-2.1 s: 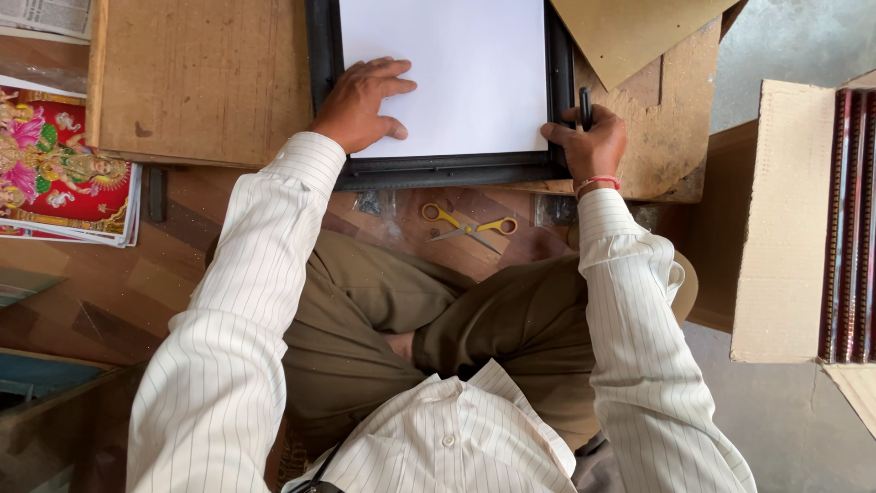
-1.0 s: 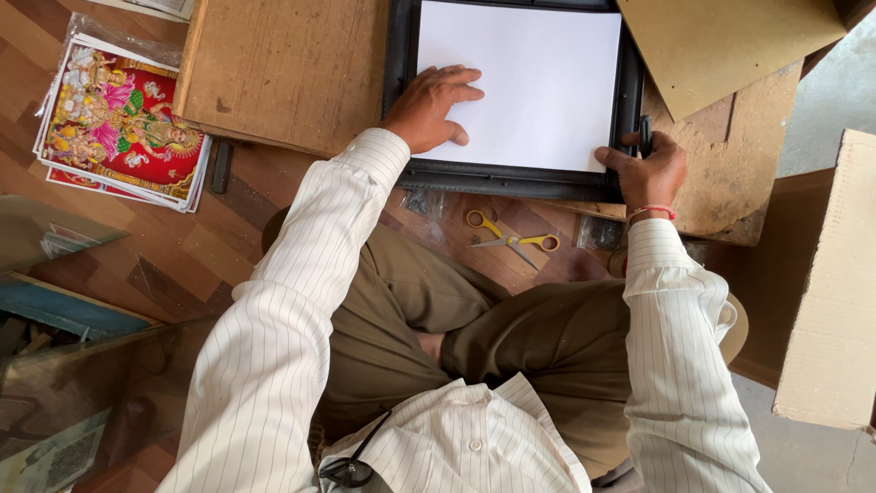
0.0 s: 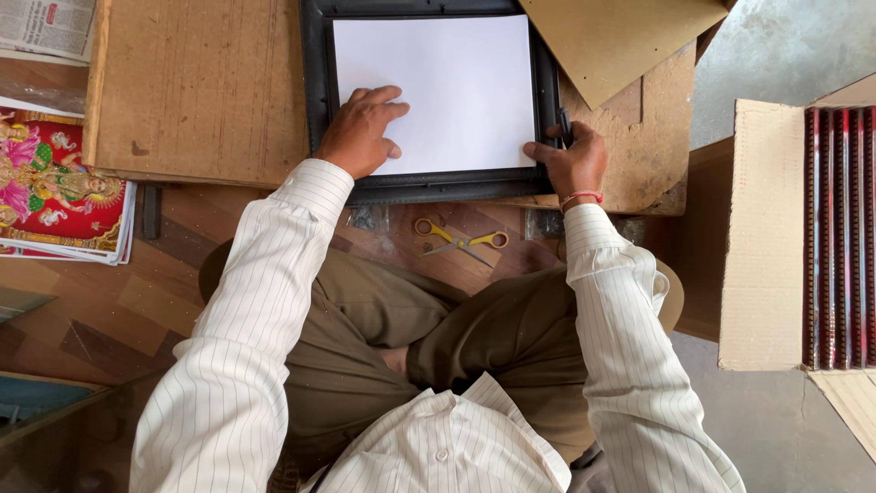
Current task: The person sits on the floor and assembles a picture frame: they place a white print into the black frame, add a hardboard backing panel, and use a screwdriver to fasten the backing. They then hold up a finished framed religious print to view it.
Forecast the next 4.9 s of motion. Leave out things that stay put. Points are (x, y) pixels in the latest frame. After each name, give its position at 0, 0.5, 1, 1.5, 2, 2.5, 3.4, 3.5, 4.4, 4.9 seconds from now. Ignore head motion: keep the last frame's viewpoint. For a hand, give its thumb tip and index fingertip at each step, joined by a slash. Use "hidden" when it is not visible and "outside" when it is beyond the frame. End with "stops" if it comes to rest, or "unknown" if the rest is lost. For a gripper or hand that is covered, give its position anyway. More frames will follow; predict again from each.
brown hardboard backing panel: (613, 32) (613, 32) (613, 32) (613, 32) (613, 32) (613, 32) (613, 32) (613, 32) outside (489, 1)
black-handled screwdriver: (565, 129) (636, 106) (647, 73) (626, 81) (553, 110) (552, 111) (580, 99) (642, 79) outside (730, 61)
left hand: (395, 153)/(407, 106) (407, 155)/(412, 105) (431, 135)/(425, 136) (437, 141)/(428, 127) (432, 142)/(423, 131) (430, 136)/(433, 125) (485, 155)/(473, 130) (493, 158)/(474, 131) (491, 166)/(474, 137) (503, 161)/(472, 131)
right hand: (528, 149)/(550, 138) (603, 90)/(613, 96) (624, 54)/(623, 71) (595, 74)/(609, 73) (525, 142)/(546, 125) (527, 141)/(546, 123) (555, 102)/(566, 94) (609, 70)/(616, 74) outside (685, 81)/(679, 58)

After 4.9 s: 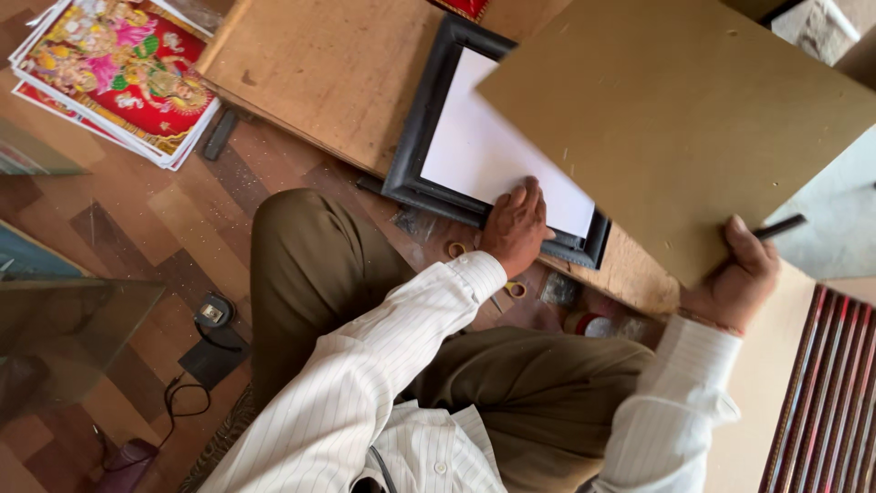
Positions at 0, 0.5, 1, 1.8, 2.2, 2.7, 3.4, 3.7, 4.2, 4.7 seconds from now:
picture frame with black back and orange-gold front: (506, 144) (506, 144) (506, 144) (506, 144) (506, 144) (506, 144) (512, 145) (528, 141) (619, 289) (642, 301)
religious print with white back: (493, 148) hidden hidden hidden hidden hidden hidden hidden (591, 260) (622, 291)
brown hardboard backing panel: (677, 123) (569, 134) (541, 126) (541, 129) (541, 130) (516, 140) (514, 144) (532, 137) hidden hidden
black-handled screwdriver: (777, 229) (750, 176) (714, 168) (689, 175) (681, 175) (625, 198) (616, 190) (647, 188) (859, 390) (837, 405)
left hand: (550, 229)/(534, 193) (553, 229)/(549, 215) (560, 236)/(550, 214) (554, 234)/(551, 220) (554, 304)/(556, 267) (424, 154)/(413, 131) (435, 120)/(407, 88) (442, 110)/(431, 80) (429, 183)/(403, 189) (439, 221)/(415, 221)
right hand: (735, 229)/(736, 209) (704, 183)/(701, 174) (675, 175)/(671, 166) (656, 180)/(659, 162) (651, 185)/(649, 175) (609, 206)/(611, 199) (583, 192)/(606, 192) (603, 190)/(621, 185) (802, 347)/(857, 334) (765, 345)/(820, 327)

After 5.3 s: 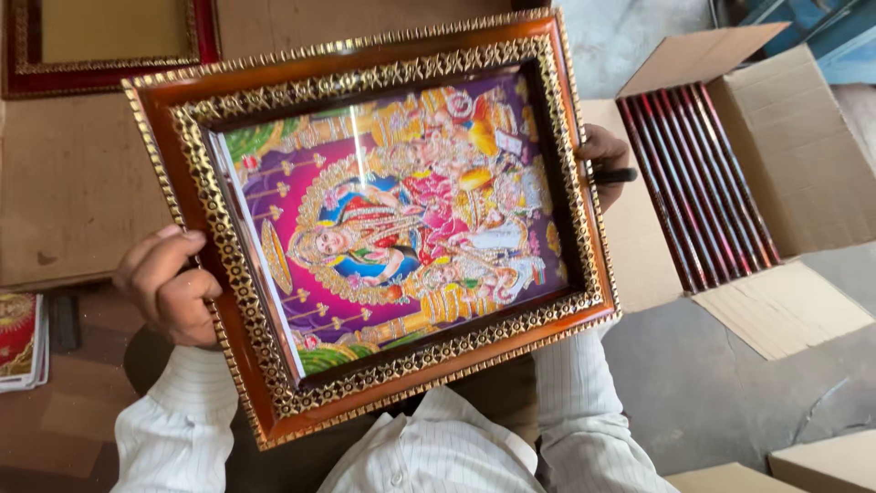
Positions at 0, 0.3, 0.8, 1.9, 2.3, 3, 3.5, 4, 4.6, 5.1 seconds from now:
picture frame with black back and orange-gold front: (390, 226) (408, 254) (337, 164) (327, 159) stops
religious print with white back: (390, 223) (409, 240) hidden hidden hidden hidden hidden hidden hidden hidden
brown hardboard backing panel: hidden hidden (336, 164) (317, 157) (317, 157) (317, 157) (317, 157) (317, 157) (317, 157) (319, 144)
black-handled screwdriver: (613, 177) (604, 175) (465, 141) (489, 142) (481, 151) (470, 156) (448, 159) (447, 159) (498, 158) (514, 129)
left hand: (218, 265)/(210, 286) (222, 237)/(195, 243) (250, 172)/(220, 161) (249, 189)/(202, 171) (307, 207)/(285, 184) (308, 210)/(286, 186) (307, 211)/(286, 186) (308, 211)/(287, 186) (307, 211)/(285, 188) (343, 254)/(300, 182)
right hand: (570, 190)/(591, 149) (561, 190)/(577, 149) (431, 154)/(446, 145) (471, 137)/(469, 154) (455, 150)/(462, 154) (434, 157)/(466, 169) (421, 161)/(447, 170) (420, 164)/(445, 172) (476, 137)/(476, 162) (498, 106)/(493, 135)

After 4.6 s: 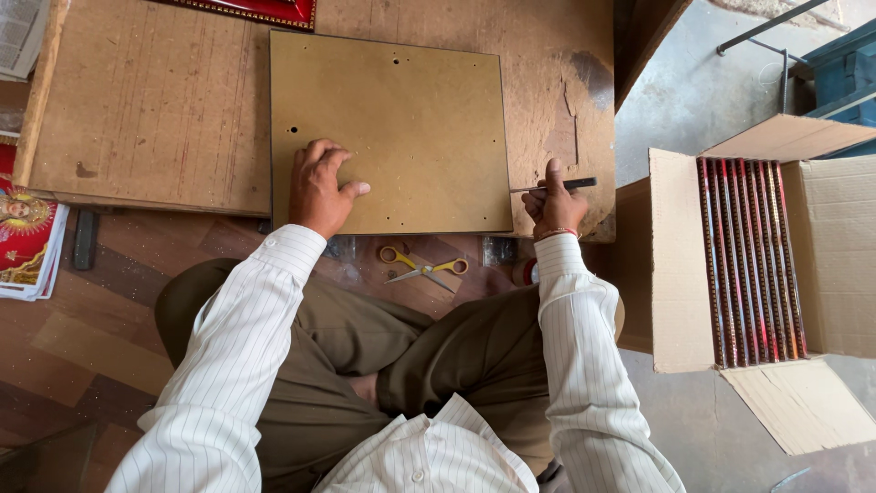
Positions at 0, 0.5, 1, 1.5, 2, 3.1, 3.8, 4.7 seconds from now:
religious print with white back: hidden hidden (461, 209) (422, 146) (410, 144) (412, 145) (412, 145) hidden
brown hardboard backing panel: (390, 133) (407, 126) (409, 102) (352, 82) (340, 89) (343, 91) (349, 93) (411, 121)
black-handled screwdriver: (569, 185) (608, 164) (650, 104) (508, 154) (502, 160) (500, 161) (498, 160) (561, 122)
left hand: (364, 189)/(349, 158) (396, 245)/(370, 158) (392, 211)/(354, 142) (355, 205)/(308, 130) (349, 206)/(302, 129) (351, 209)/(305, 131) (354, 209)/(308, 130) (394, 232)/(357, 154)
right hand: (555, 158)/(543, 182) (601, 138)/(582, 164) (635, 83)/(605, 107) (492, 175)/(491, 166) (489, 179)/(488, 167) (487, 178)/(486, 165) (487, 178)/(486, 164) (545, 136)/(532, 132)

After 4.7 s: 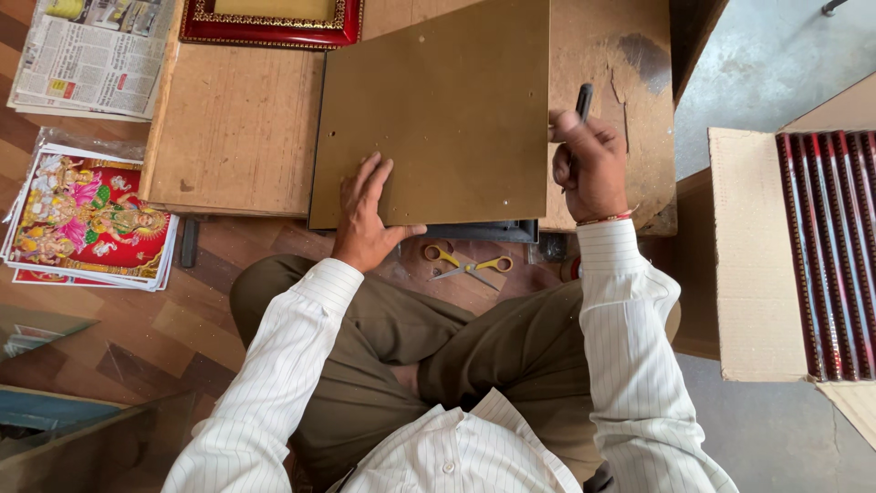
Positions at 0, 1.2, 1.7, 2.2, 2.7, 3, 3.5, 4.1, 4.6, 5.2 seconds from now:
picture frame with black back and orange-gold front: (427, 145) (420, 149) (416, 158) (505, 236) (488, 260) (472, 263) (469, 247) (480, 251) (496, 261) (428, 182)
religious print with white back: hidden hidden hidden (499, 217) (472, 267) (456, 266) (471, 249) (480, 253) (491, 236) hidden
brown hardboard backing panel: (433, 120) (420, 149) (417, 158) hidden hidden hidden hidden hidden hidden (428, 183)
black-handled screwdriver: (582, 105) (540, 164) (580, 148) (638, 178) (742, 234) (709, 236) (749, 217) (779, 225) (747, 204) (553, 186)
left hand: (426, 227)/(387, 156) (350, 152)/(319, 136) (343, 134)/(322, 125) (298, 168)/(271, 144) (314, 235)/(294, 245) (313, 237)/(291, 250) (320, 248)/(298, 268) (309, 242)/(293, 258) (327, 236)/(295, 203) (355, 178)/(334, 175)
right hand: (564, 121)/(553, 119) (514, 176)/(531, 176) (525, 164)/(535, 152) (724, 141)/(765, 108) (717, 149)/(756, 124) (675, 161)/(711, 142) (683, 199)/(715, 192) (700, 214)/(730, 208) (665, 192)/(689, 185) (522, 196)/(539, 189)

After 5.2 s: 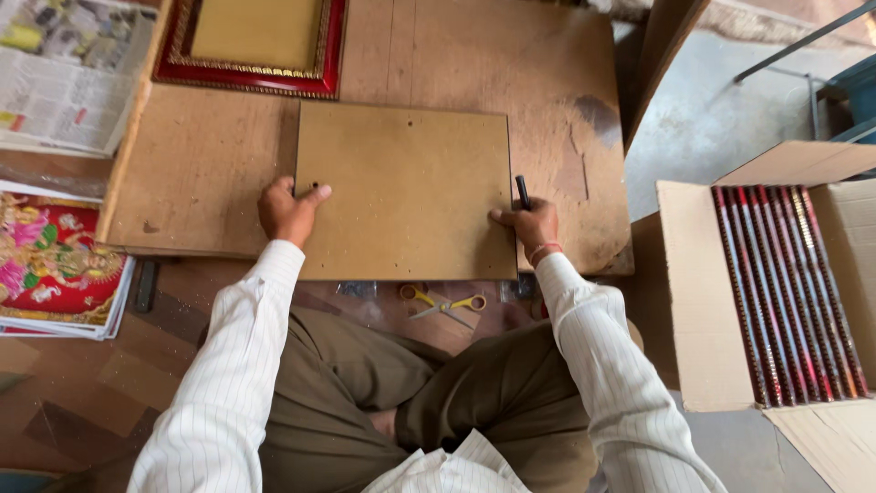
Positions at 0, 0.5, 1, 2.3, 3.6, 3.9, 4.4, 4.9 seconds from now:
picture frame with black back and orange-gold front: (404, 190) (401, 177) (401, 177) (428, 163) (421, 157) stops
brown hardboard backing panel: (404, 190) (401, 177) (401, 177) (428, 163) (421, 157) stops
black-handled screwdriver: (523, 194) (548, 196) (529, 227) (543, 209) (558, 205) stops
left hand: (330, 186)/(308, 182) (332, 196)/(291, 166) (415, 249)/(393, 197) (351, 191)/(316, 175) (329, 191)/(326, 198) (337, 199)/(335, 205) (326, 208)/(316, 209) (341, 209)/(331, 210)
right hand: (492, 208)/(507, 202) (521, 207)/(535, 207) (513, 250)/(522, 246) (523, 227)/(538, 222) (478, 265)/(480, 255) (400, 284)/(401, 272) (396, 286)/(400, 280) (391, 279)/(394, 270)

